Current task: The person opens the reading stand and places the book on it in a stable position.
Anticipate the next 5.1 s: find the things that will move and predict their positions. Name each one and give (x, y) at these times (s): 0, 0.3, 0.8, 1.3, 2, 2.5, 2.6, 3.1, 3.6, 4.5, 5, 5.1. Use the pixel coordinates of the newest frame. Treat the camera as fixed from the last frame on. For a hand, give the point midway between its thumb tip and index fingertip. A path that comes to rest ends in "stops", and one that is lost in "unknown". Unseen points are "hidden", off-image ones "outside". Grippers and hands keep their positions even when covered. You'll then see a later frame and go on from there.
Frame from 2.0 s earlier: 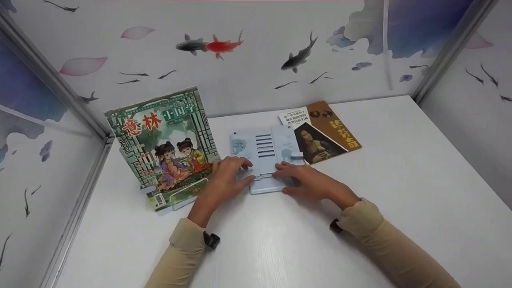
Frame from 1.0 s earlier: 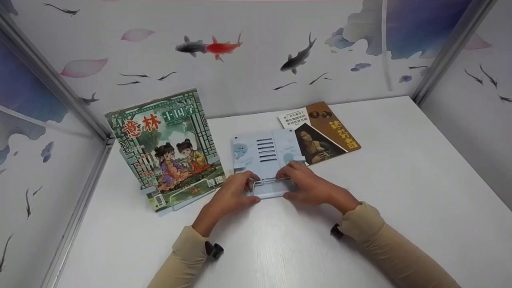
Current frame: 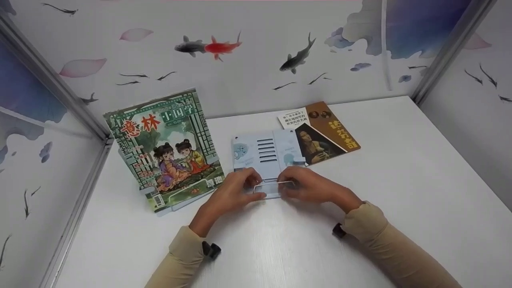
left hand: (267, 188) (257, 167) (244, 160) (245, 162) (245, 160) (243, 158) (242, 157) (236, 153) (238, 152) (234, 149) stops
right hand: (285, 190) (292, 173) (308, 155) (305, 156) (305, 156) (309, 154) (309, 153) (310, 147) (311, 146) (308, 157) (307, 166) (306, 168)

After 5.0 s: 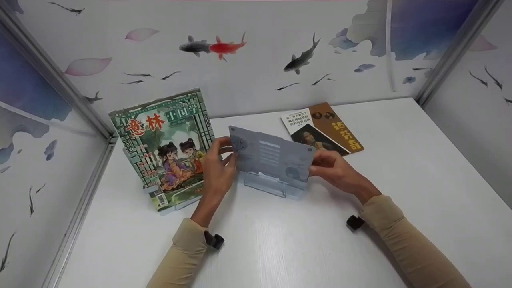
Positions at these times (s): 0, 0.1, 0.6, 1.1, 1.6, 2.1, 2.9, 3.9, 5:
light blue folding reading stand: (270, 158) (269, 158) (264, 159) (260, 164) (259, 166) (261, 166) (268, 167) (282, 164) (283, 164)
left hand: (239, 147) (240, 147) (245, 136) (248, 124) (252, 121) (252, 122) (268, 120) (287, 122) (282, 136)
right hand: (310, 167) (309, 169) (301, 181) (285, 195) (280, 195) (302, 187) (304, 187) (299, 183) (290, 204)

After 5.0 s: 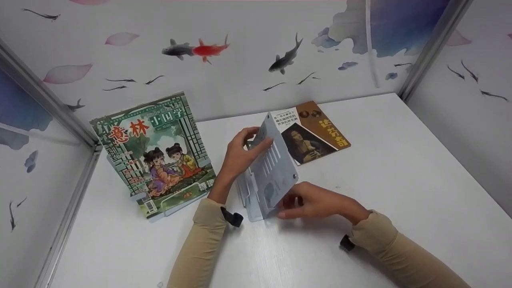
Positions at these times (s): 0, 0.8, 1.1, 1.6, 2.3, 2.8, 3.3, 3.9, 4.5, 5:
light blue folding reading stand: (271, 164) (270, 162) (266, 161) (264, 156) (263, 152) (261, 152) (258, 149) (253, 145) stops
left hand: (270, 136) (257, 147) (245, 150) (237, 152) (235, 153) (233, 158) (231, 162) (229, 159) (229, 158) (257, 161)
right hand: (279, 204) (278, 190) (284, 189) (293, 179) (297, 174) (296, 169) (297, 159) (293, 153) (294, 149) (323, 139)

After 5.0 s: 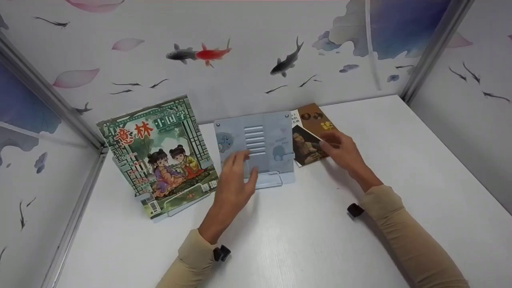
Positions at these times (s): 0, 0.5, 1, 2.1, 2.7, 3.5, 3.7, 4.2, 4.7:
brown and white book with portrait cover: (310, 134) (310, 133) (317, 137) (328, 149) (333, 149) (336, 153) (338, 155) (339, 145) (328, 130)
left hand: (258, 162) (313, 179) (323, 169) (324, 167) (325, 166) (320, 164) (320, 165) (321, 160) (309, 147)
right hand: (324, 140) (335, 138) (344, 148) (358, 151) (361, 148) (362, 148) (361, 149) (363, 139) (356, 132)

